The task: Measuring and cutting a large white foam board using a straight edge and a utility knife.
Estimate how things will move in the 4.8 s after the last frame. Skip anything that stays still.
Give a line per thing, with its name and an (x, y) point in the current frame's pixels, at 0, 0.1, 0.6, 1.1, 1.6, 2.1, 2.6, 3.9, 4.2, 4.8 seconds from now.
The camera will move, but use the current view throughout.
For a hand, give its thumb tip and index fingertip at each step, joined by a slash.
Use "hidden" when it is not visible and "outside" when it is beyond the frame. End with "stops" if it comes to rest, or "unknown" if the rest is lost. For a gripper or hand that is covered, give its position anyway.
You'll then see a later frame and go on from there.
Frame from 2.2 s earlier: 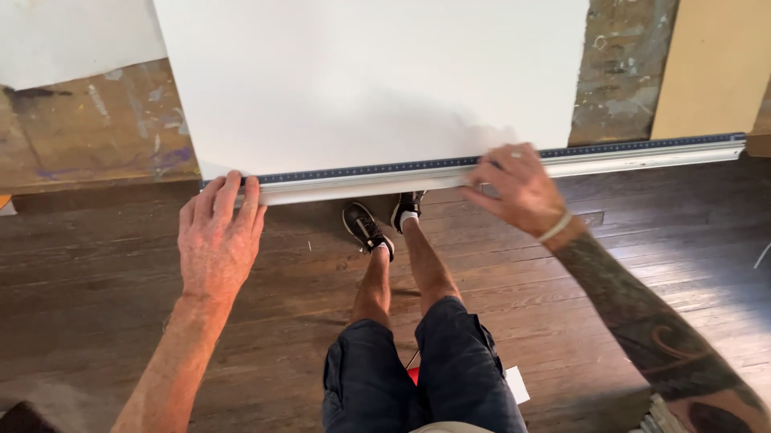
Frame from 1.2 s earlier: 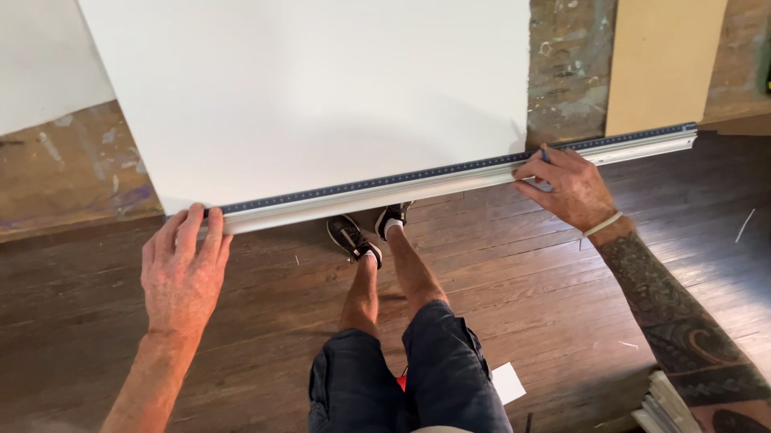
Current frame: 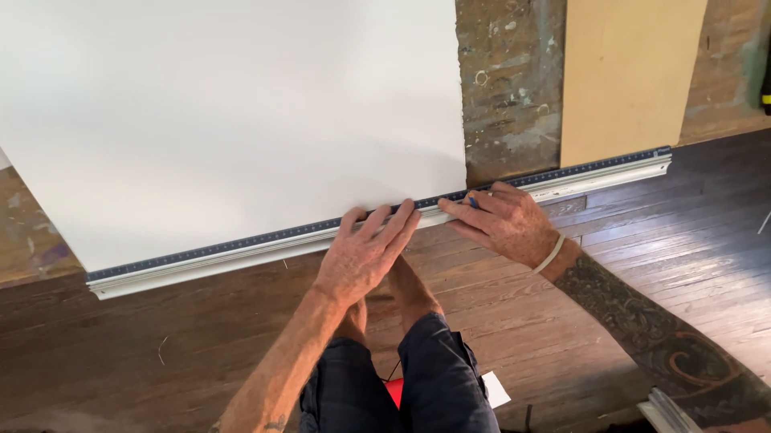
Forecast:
long aluminum straight edge: (392, 220) (390, 220) (385, 217) (391, 215) (397, 213) (400, 211) (399, 211) (396, 213) (389, 221) (351, 227)
short blue pencil: (472, 201) (472, 197) (500, 189) (485, 191) (479, 188) (479, 187) (481, 187) (498, 177) (517, 221) (473, 187)
left hand: (394, 238)/(419, 213) (391, 238)/(417, 215) (389, 229)/(414, 210) (385, 228)/(416, 209) (391, 228)/(417, 209) (386, 227)/(417, 208) (388, 227)/(417, 208) (392, 228)/(417, 210) (393, 238)/(418, 214) (282, 308)/(250, 270)
right hand: (450, 217)/(436, 203) (448, 218)/(436, 203) (481, 180)/(454, 167) (463, 193)/(463, 180) (453, 191)/(457, 180) (457, 188)/(458, 179) (457, 189)/(458, 179) (472, 175)/(464, 170) (493, 210)/(481, 197) (424, 229)/(376, 199)

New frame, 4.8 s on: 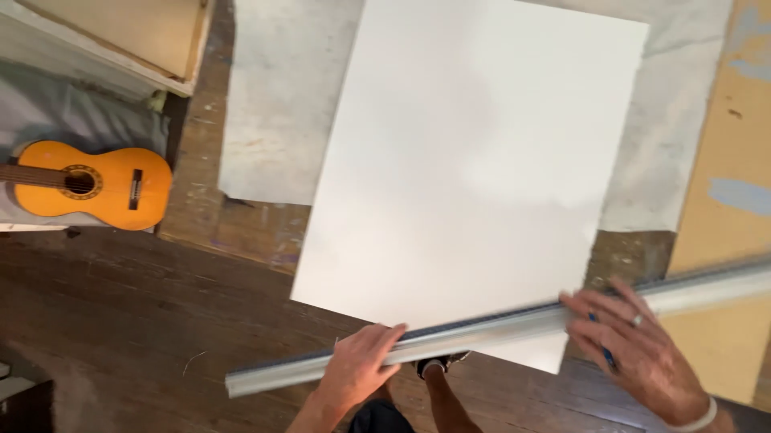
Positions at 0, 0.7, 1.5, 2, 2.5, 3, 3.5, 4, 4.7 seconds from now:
large white foam board: (467, 174) (467, 174) (446, 176) (466, 177) (620, 181) (656, 159) (643, 156) (631, 159) (638, 150)
long aluminum straight edge: (506, 331) (250, 181) (342, 182) (375, 160) (419, 132) (477, 161) (475, 158) (478, 158) (480, 149)
short blue pencil: (602, 343) (288, 156) stops
left hand: (402, 367)/(405, 327) (230, 326)/(215, 326) (310, 276)/(300, 251) unknown
right hand: (568, 353)/(562, 321) (264, 158)/(269, 145) (531, 315)/(562, 333) (610, 334)/(580, 349) outside/(748, 359) outside/(750, 340) (749, 348)/(751, 329) (737, 344)/(744, 326) (754, 344)/(761, 325)

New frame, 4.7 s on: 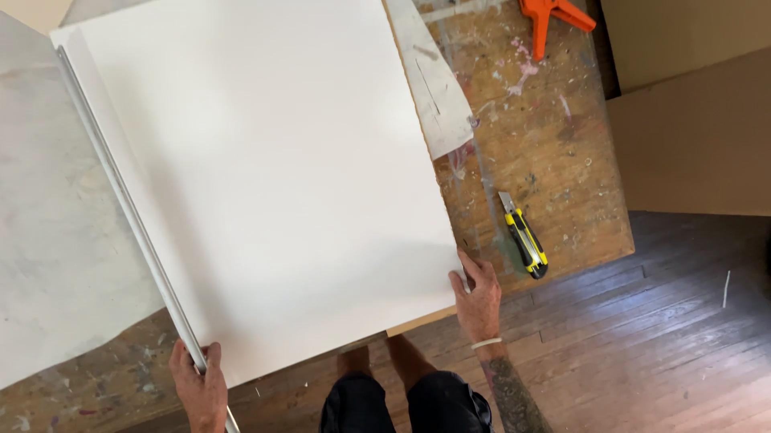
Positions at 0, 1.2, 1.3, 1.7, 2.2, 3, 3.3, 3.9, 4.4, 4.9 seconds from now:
long aluminum straight edge: (142, 241) (168, 243) (170, 238) (177, 249) (212, 163) (376, 135) (383, 120) (387, 129) (393, 131) (396, 163)
left hand: (214, 348)/(213, 351) (229, 344)/(219, 347) (229, 344)/(218, 348) (232, 338)/(223, 357) (283, 272)/(271, 286) (403, 162)/(385, 165) (399, 156)/(378, 121) (409, 153)/(386, 111) stops
right hand: (456, 274)/(459, 252) (462, 275)/(457, 260) (462, 275)/(457, 260) (461, 279)/(457, 259) (407, 353)/(404, 329) (432, 326)/(437, 301) (423, 323)/(450, 284) (435, 326)/(452, 289) (451, 328)/(463, 299) (458, 322)/(461, 306)

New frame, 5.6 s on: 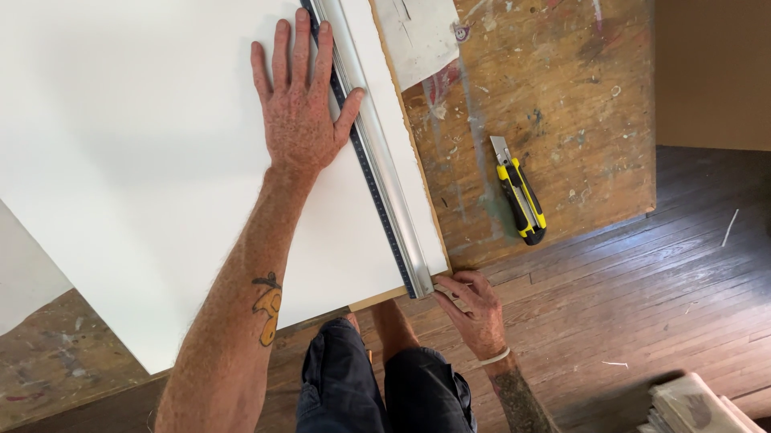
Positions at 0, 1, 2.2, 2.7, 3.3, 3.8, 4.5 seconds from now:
long aluminum straight edge: (355, 108) (352, 99) (349, 97) (349, 97) (350, 96) (350, 95) (339, 57)
right hand: (436, 294)/(437, 278) (436, 295)/(438, 280) (434, 292)/(437, 279) (434, 291)/(438, 279) (434, 290)/(438, 279) (430, 290)/(438, 280) (482, 231)/(489, 223)

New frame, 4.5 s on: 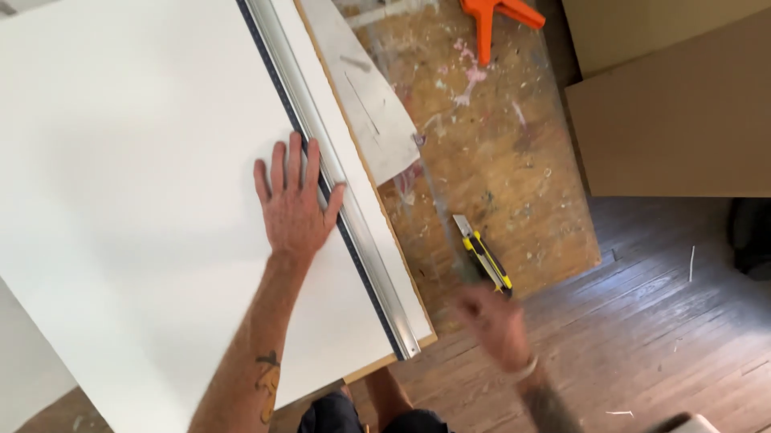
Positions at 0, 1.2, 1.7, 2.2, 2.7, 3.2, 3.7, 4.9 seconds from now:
long aluminum straight edge: (323, 168) (324, 141) (337, 193) (340, 204) (344, 207) (341, 206) (341, 206) (345, 202)
orange spring clamp: (494, 17) hidden hidden hidden (415, 388) (410, 365) (407, 361) (412, 366)

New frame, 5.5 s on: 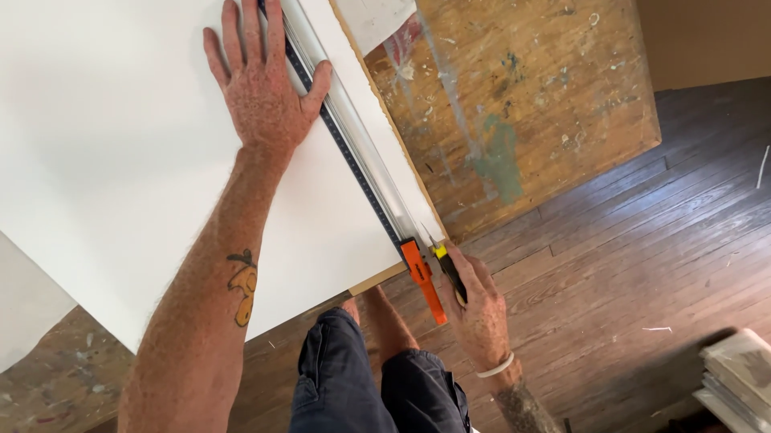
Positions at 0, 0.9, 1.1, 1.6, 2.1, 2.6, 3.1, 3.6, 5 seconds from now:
long aluminum straight edge: (324, 94) (323, 90) (320, 90) (294, 33) outside outside outside outside hidden
yellow and black utility knife: (447, 267) (439, 273) (439, 275) (438, 198) outside outside outside outside (442, 262)
left hand: (328, 58)/outside (326, 59)/outside (326, 61)/outside (320, 52)/outside outside outside outside outside unknown
right hand: (444, 279)/(450, 244) (439, 282)/(442, 248) (439, 283)/(441, 248) (427, 210)/(435, 175) outside outside outside outside (442, 272)/(444, 245)

